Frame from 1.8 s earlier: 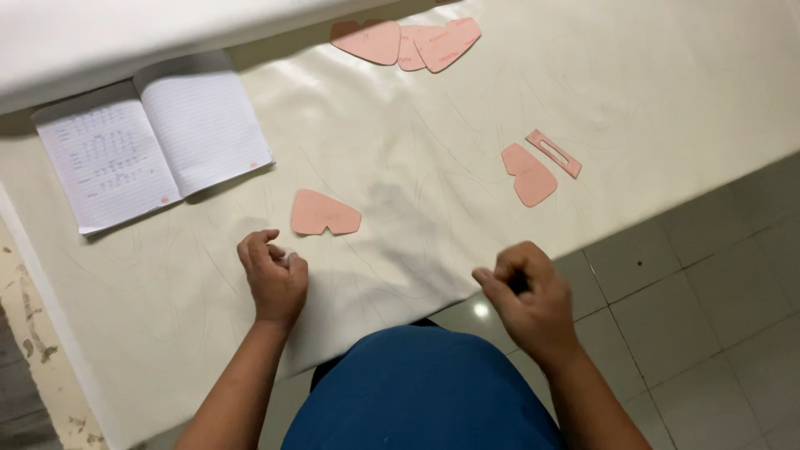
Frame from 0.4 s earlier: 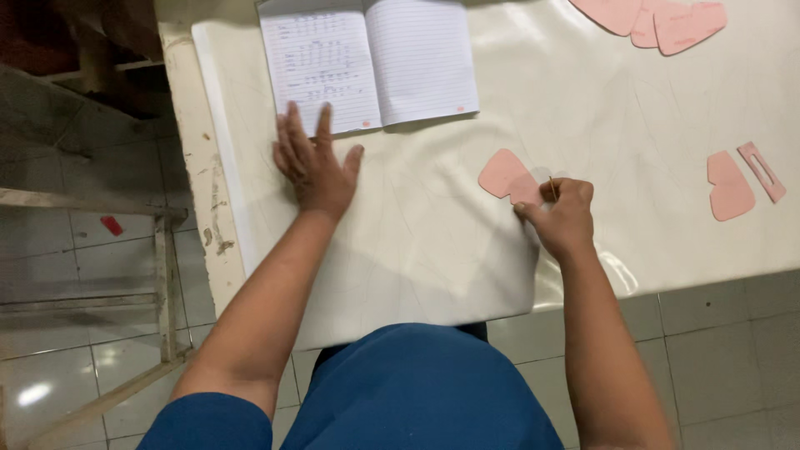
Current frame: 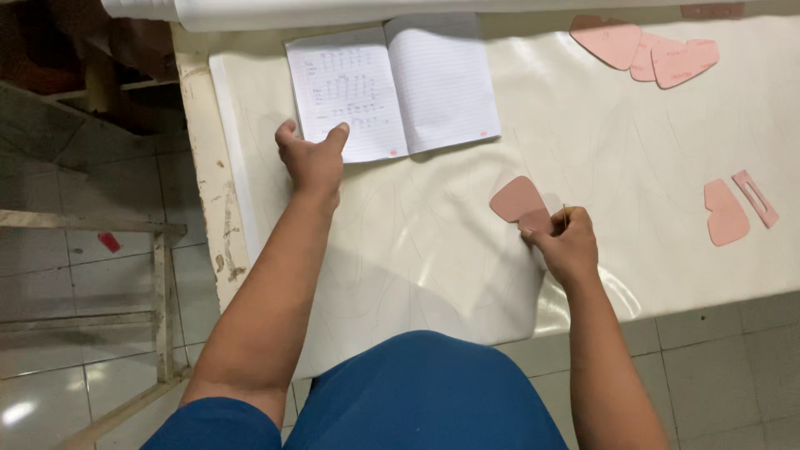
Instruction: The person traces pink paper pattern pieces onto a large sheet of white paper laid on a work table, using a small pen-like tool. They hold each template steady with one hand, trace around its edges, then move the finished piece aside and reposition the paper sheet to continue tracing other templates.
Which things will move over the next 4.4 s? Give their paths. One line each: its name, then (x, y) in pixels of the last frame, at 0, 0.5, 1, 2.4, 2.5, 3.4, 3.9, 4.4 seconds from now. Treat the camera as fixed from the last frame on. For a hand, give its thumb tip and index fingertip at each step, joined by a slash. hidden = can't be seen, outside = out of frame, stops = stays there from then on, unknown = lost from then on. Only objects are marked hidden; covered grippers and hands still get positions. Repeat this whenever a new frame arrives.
open lined notebook: (395, 90) (483, 76) (332, 19) stops
pink notched pattern template: (522, 206) (527, 186) (514, 146) (458, 105) stops
small thin yellowish tracing pen: (566, 215) (564, 195) hidden (493, 125) (493, 125) (497, 126) (488, 123) (488, 123)
left hand: (348, 126)/(295, 118) (407, 108)/(411, 86) (357, 65)/(331, 35) (438, 121)/(443, 92) (432, 115)/(443, 90) (450, 122)/(444, 86) (450, 123)/(443, 80) (451, 123)/(439, 71)
right hand: (531, 230)/(561, 220) (529, 207)/(551, 193) (509, 166)/(514, 158) (475, 130)/(485, 132) (473, 129)/(485, 132) (487, 126)/(492, 128) (470, 125)/(490, 127) (470, 125)/(490, 127)

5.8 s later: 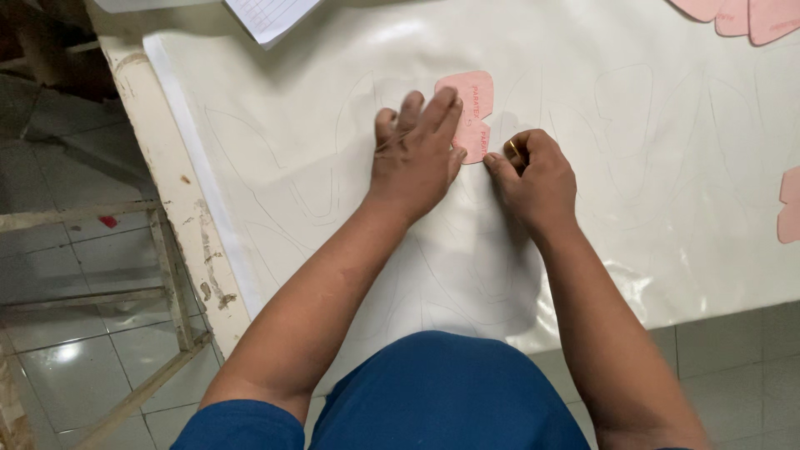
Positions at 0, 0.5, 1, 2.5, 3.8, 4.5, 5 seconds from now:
pink notched pattern template: (469, 115) (448, 104) (438, 115) (462, 114) (450, 124) (422, 182) (414, 209)
small thin yellowish tracing pen: (515, 149) (454, 100) (428, 87) (487, 126) (461, 110) (428, 197) (435, 224)
left hand: (459, 156)/(455, 107) (455, 179)/(457, 155) (440, 176)/(447, 139) (442, 146)/(449, 135) (409, 145)/(446, 117) (264, 232)/(233, 197) (233, 262)/(209, 236)
right hand: (491, 159)/(512, 157) (443, 110)/(448, 119) (427, 91)/(427, 96) (494, 127)/(495, 127) (458, 117)/(459, 101) (412, 214)/(441, 172) (407, 234)/(433, 228)

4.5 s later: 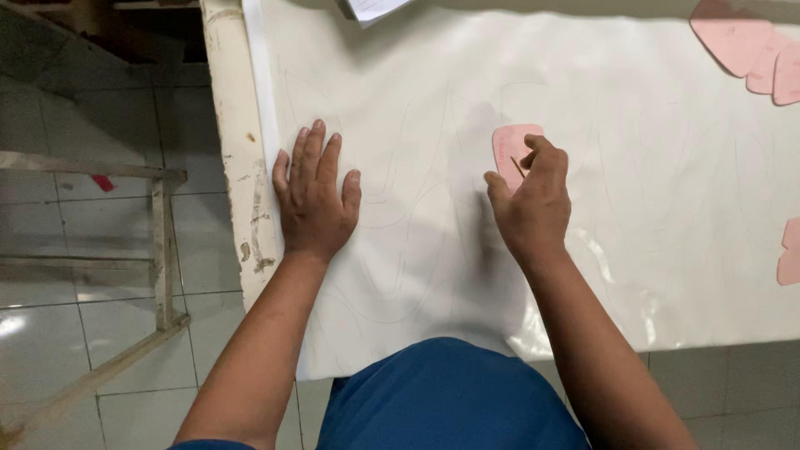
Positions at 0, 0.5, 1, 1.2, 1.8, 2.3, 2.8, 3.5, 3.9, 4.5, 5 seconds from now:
pink notched pattern template: (515, 153) (499, 178) (371, 130) (347, 111) stops
small thin yellowish tracing pen: (518, 167) (518, 194) hidden hidden hidden (391, 137) (390, 137) (391, 138) (391, 136) (392, 132) (400, 131)
left hand: (354, 177)/(332, 138) (321, 200)/(306, 169) (330, 174)/(319, 129) (333, 155)/(322, 103) (316, 142)/(322, 101) (336, 148)/(323, 101) (329, 145)/(323, 99) (341, 153)/(321, 94) (342, 154)/(318, 93) (338, 154)/(327, 112) (338, 156)/(328, 115)
right hand: (496, 183)/(536, 145) (488, 202)/(513, 199) (374, 177)/(381, 141) (374, 164)/(370, 125) (392, 152)/(372, 116) (391, 154)/(373, 115) (384, 157)/(373, 117) (379, 159)/(373, 118) (379, 160)/(371, 118) (380, 161)/(380, 118) (387, 153)/(387, 116)

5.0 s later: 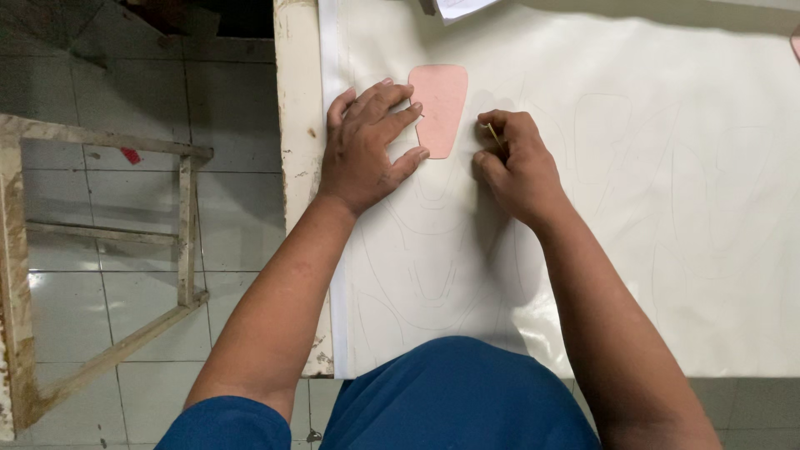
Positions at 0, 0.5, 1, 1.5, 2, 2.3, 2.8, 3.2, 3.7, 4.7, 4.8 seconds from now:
pink notched pattern template: (439, 110) (439, 109) (439, 109) (433, 98) (434, 107) (437, 108) (438, 107) (435, 107) (435, 107) (437, 94) (437, 93)
small thin yellowish tracing pen: (494, 134) (486, 116) (477, 97) (468, 78) (485, 76) (494, 75) (490, 74) (478, 80) (459, 95) (416, 129) (415, 129)
left hand: (424, 155)/(419, 111) (395, 143)/(419, 114) (424, 153)/(426, 114) (435, 150)/(435, 140) (427, 152)/(416, 99) (428, 152)/(416, 102) (429, 152)/(417, 101) (429, 151)/(405, 81) (429, 151)/(415, 90) (462, 169)/(464, 149) (465, 169)/(469, 147)
right hand: (477, 156)/(480, 116) (464, 164)/(461, 120) (465, 162)/(461, 124) (468, 93)/(462, 62) (462, 107)/(460, 62) (484, 97)/(479, 61) (476, 105)/(475, 64) (454, 123)/(464, 68) (453, 121)/(464, 68) (419, 133)/(421, 134) (418, 137)/(419, 139)

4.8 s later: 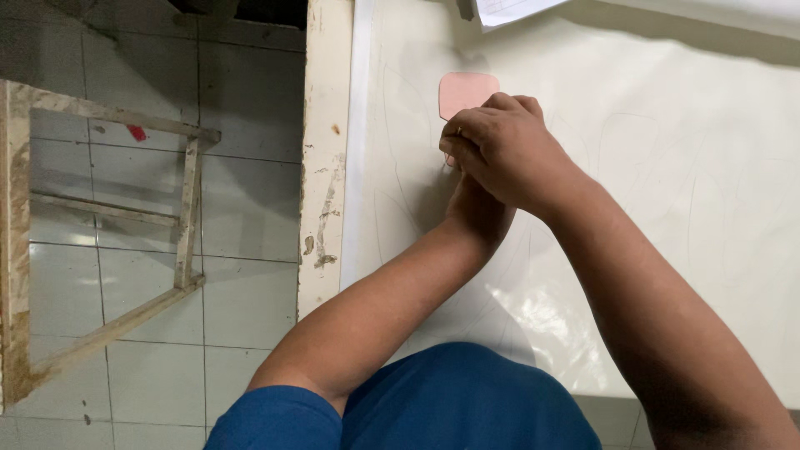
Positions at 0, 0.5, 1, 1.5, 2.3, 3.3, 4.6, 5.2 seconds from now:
pink notched pattern template: (468, 100) (451, 111) (449, 112) (461, 105) (468, 118) (470, 115) (471, 116) (491, 160)
small thin yellowish tracing pen: (449, 138) (448, 105) (447, 72) (479, 65) (481, 164) (451, 144) (458, 136) (632, 338)
left hand: (489, 180)/(495, 158) (483, 176)/(493, 148) (479, 169)/(476, 135) (471, 150)/(457, 117) (452, 141)/(454, 126) (429, 144)/(468, 138) (427, 131)/(460, 127) (481, 222)/(488, 187)
right hand: (452, 147)/(452, 148) (461, 110)/(463, 116) (443, 72)/(447, 79) (490, 59)/(492, 65) (490, 169)/(492, 165) (462, 146)/(460, 143) (470, 143)/(472, 139) (621, 338)/(632, 321)

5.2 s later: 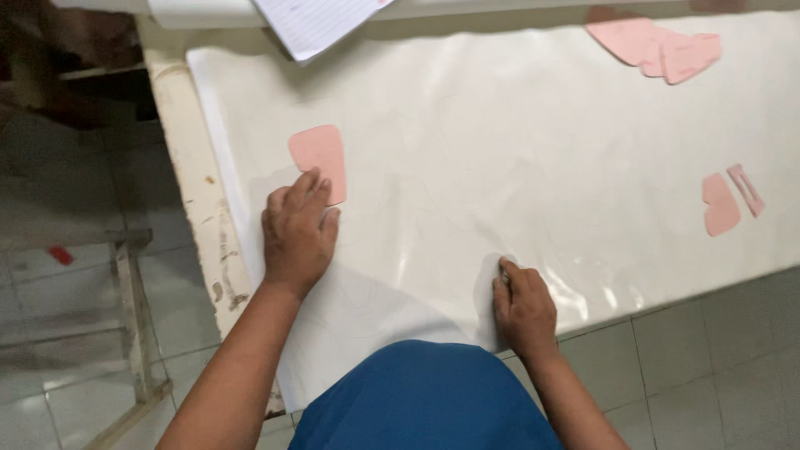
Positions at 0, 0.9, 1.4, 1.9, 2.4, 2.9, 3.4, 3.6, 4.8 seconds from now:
pink notched pattern template: (320, 161) (373, 190) (359, 177) (345, 167) (343, 192) (345, 221) (340, 230) (382, 241) (496, 309)
small thin yellowish tracing pen: (504, 274) (551, 311) (538, 296) (526, 286) (521, 291) (527, 317) (608, 332) outside outside
left hand: (334, 216)/(328, 184) (387, 225)/(379, 205) (373, 221)/(366, 189) (359, 216)/(352, 184) (357, 225)/(346, 213) (367, 241)/(346, 218) (355, 247)/(327, 216) (382, 259)/(371, 224) (494, 319)/(466, 297)
right hand: (495, 277)/(499, 259) (554, 308)/(561, 294) (539, 298)/(545, 284) (525, 289)/(531, 274) (515, 292)/(521, 278) (521, 314)/(526, 299) (614, 336)/(610, 316) outside (777, 138)/outside

